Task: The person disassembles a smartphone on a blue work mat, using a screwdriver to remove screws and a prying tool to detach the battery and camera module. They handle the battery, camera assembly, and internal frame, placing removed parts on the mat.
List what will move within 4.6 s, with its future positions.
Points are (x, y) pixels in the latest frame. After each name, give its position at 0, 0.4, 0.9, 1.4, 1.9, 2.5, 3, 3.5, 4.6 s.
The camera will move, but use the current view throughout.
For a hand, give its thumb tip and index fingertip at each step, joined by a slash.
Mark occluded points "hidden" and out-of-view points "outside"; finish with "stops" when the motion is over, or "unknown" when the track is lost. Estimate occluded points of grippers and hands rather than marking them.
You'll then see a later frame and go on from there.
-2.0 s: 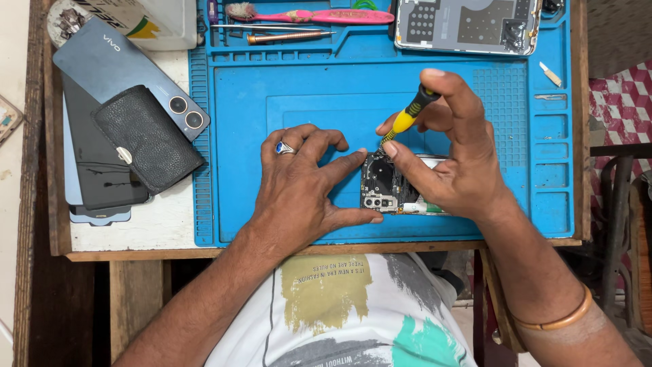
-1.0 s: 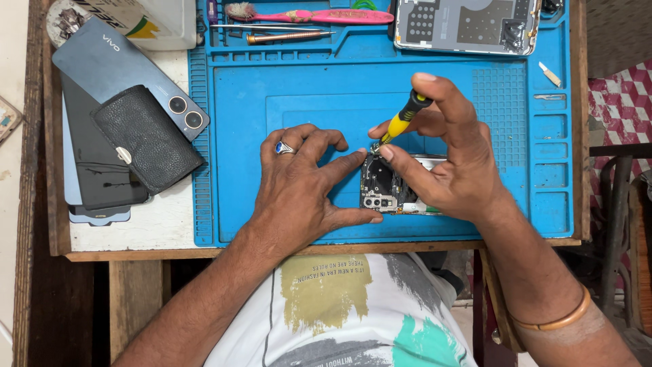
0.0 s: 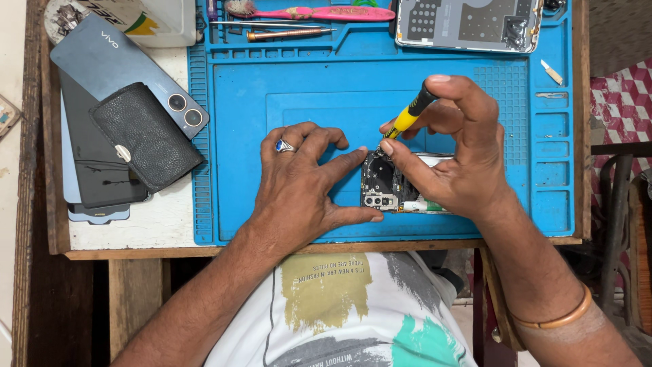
yellow and black screwdriver: (406, 119) (407, 109) (415, 101) (418, 144) (421, 133) (442, 125) (461, 10) outside outside
opened smartphone with exposed battery: (424, 185) (424, 185) (424, 185) (424, 185) (424, 185) (424, 185) (424, 185) (424, 185) (423, 124)
black motherboard cover plate with camera frame: (382, 182) (382, 182) (382, 182) (382, 182) (382, 182) (382, 182) (382, 182) (382, 182) (372, 117)
left hand: (376, 230)/(362, 159) (376, 226)/(361, 154) (384, 222)/(369, 149) (383, 260)/(367, 182) (381, 260)/(365, 182) (376, 261)/(357, 182) (343, 125)/(336, 115) (315, 111)/(304, 103) (371, 174)/(356, 87)
right hand: (386, 142)/(436, 85) (386, 133)/(437, 65) (400, 133)/(443, 60) (399, 168)/(453, 103) (397, 159)/(461, 93) (404, 165)/(512, 64) (423, 59)/outside (552, 10)/(559, 5) outside

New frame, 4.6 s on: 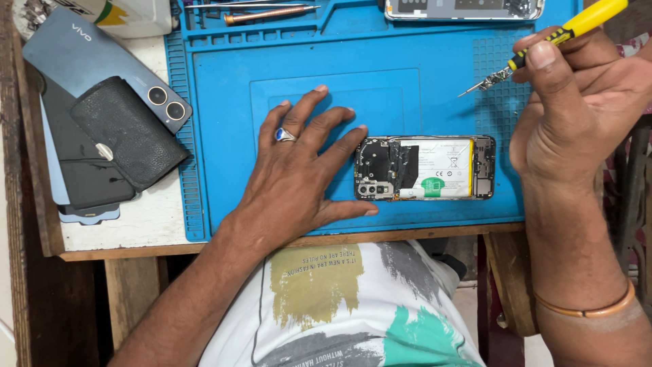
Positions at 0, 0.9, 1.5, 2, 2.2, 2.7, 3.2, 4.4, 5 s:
yellow and black screwdriver: (558, 37) (552, 44) (549, 35) (545, 52) (510, 60) (452, 88) (481, 89) stops
opened smartphone with exposed battery: (425, 168) (395, 188) (385, 189) (395, 205) (401, 205) (397, 180) (370, 166) (378, 145) (388, 140)
black motherboard cover plate with camera frame: (376, 167) (340, 190) (330, 190) (338, 203) (346, 201) (354, 164) (327, 136) (374, 89) (385, 80)
left hand: (376, 222)/(359, 139) (346, 239)/(334, 162) (335, 240)/(323, 164) (335, 240)/(327, 178) (338, 238)/(340, 172) (326, 197)/(328, 135) (287, 153)/(296, 119) (311, 153)/(314, 115) (330, 186)/(337, 131)
right hand: (536, 50)/(557, 37) (540, 60)/outside (518, 60)/outside (515, 79)/outside (474, 89)/(622, 4) (435, 107)/(467, 33) (423, 165)/(416, 136) (404, 174)/(400, 143) (411, 169)/(405, 138)

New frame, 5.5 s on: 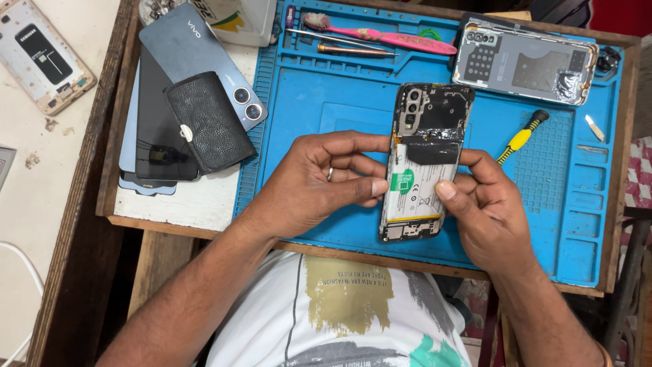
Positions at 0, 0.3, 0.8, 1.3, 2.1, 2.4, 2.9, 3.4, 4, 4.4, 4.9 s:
opened smartphone with exposed battery: (425, 163) (426, 165) (417, 173) (407, 174) (391, 188) (385, 191) (391, 217) (389, 218) (390, 220) (384, 219) (384, 222)
black motherboard cover plate with camera frame: (434, 111) (436, 122) (422, 124) (408, 131) (392, 144) (385, 147) (402, 172) (399, 171) (402, 176) (393, 172) (394, 172)
left hand: (380, 185)/(392, 145) (377, 190)/(393, 154) (379, 199)/(385, 166) (372, 155)/(371, 146) (372, 187)/(376, 118) (371, 183)/(374, 121) (376, 219)/(396, 144) (377, 218)/(396, 146) (377, 221)/(399, 154) (385, 180)/(384, 156) (385, 179)/(389, 157)
right hand: (446, 187)/(438, 160) (443, 192)/(440, 161) (440, 194)/(431, 164) (430, 199)/(422, 172) (414, 215)/(408, 183) (408, 218)/(406, 178) (422, 201)/(427, 186) (422, 189)/(419, 185) (428, 191)/(434, 154) (428, 194)/(418, 155) (418, 199)/(433, 153)

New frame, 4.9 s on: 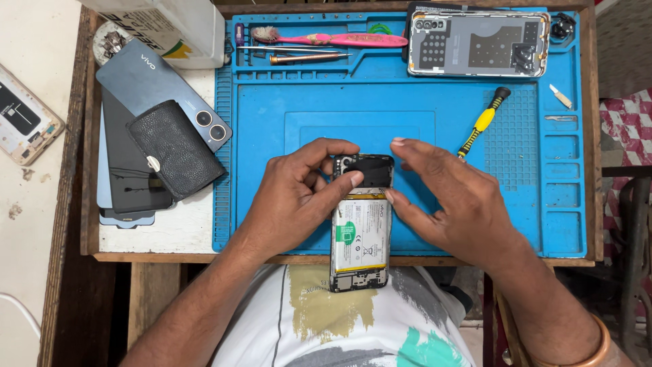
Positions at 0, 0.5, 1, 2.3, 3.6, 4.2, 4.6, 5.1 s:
opened smartphone with exposed battery: (362, 222) (369, 231) (369, 235) (374, 242) (367, 235) (368, 237) (369, 227) (369, 220)
black motherboard cover plate with camera frame: (365, 171) (376, 180) (378, 183) (383, 192) (377, 185) (376, 184) (393, 177) (446, 143)
left hand: (357, 179)/(358, 157) (374, 189)/(375, 163) (379, 197)/(379, 168) (375, 185)/(382, 169) (354, 178)/(369, 157) (358, 184)/(372, 154) (355, 184)/(369, 150) (346, 177)/(366, 147)
right hand: (392, 195)/(397, 147) (394, 205)/(396, 163) (392, 209)/(404, 184) (395, 221)/(401, 180) (380, 214)/(390, 161) (386, 207)/(372, 167) (401, 196)/(395, 156) (462, 154)/(448, 102)

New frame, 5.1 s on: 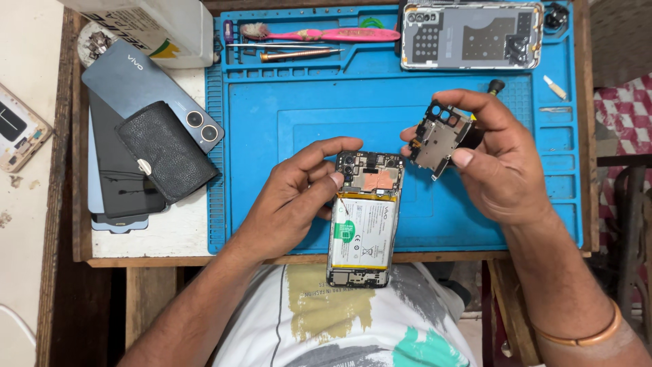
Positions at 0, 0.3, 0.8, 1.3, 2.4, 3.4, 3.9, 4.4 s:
opened smartphone with exposed battery: (365, 219) (361, 214) (353, 206) (355, 200) (368, 201) (364, 215) (367, 218) (368, 213)
black motherboard cover plate with camera frame: (440, 140) (447, 136) (451, 141) (403, 149) (396, 147) stops
left hand: (340, 177)/(359, 145) (332, 172)/(351, 140) (320, 161)/(342, 129) (322, 162)/(342, 127) (333, 183)/(351, 147) (331, 178)/(348, 136) (336, 190)/(354, 144) (332, 195)/(357, 159)
right hand: (456, 151)/(441, 98) (471, 143)/(440, 96) (485, 134)/(440, 102) (411, 167)/(406, 129) (401, 193)/(418, 166) (407, 196)/(393, 179) (411, 198)/(408, 185) (418, 200)/(432, 185)

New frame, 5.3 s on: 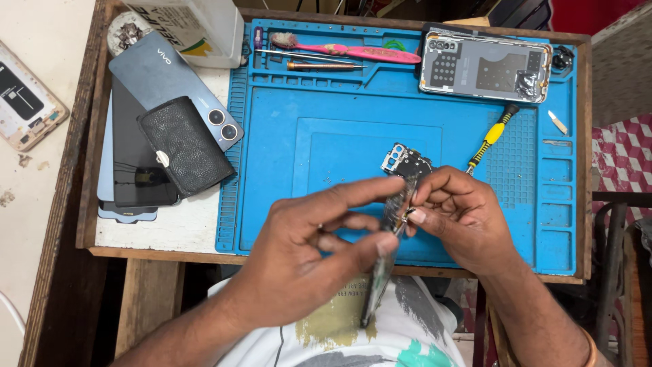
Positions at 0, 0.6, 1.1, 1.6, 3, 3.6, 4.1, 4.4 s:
opened smartphone with exposed battery: (387, 248) (418, 236) (379, 227) (381, 216) (367, 146) (372, 150) (393, 171) (388, 171)
left hand: (383, 247)/(393, 186) (406, 301)/(425, 240) (346, 180)/(361, 147) (347, 176)/(360, 141) (341, 167)/(336, 122) (347, 173)/(342, 128) (356, 193)/(364, 159) (353, 189)/(359, 158)
right hand: (418, 213)/(418, 201) (427, 221)/(435, 207) (423, 212)/(435, 191) (424, 196)/(436, 178) (390, 223)/(394, 194) (387, 223)/(407, 205) (406, 193)/(436, 150) (411, 198)/(433, 151)

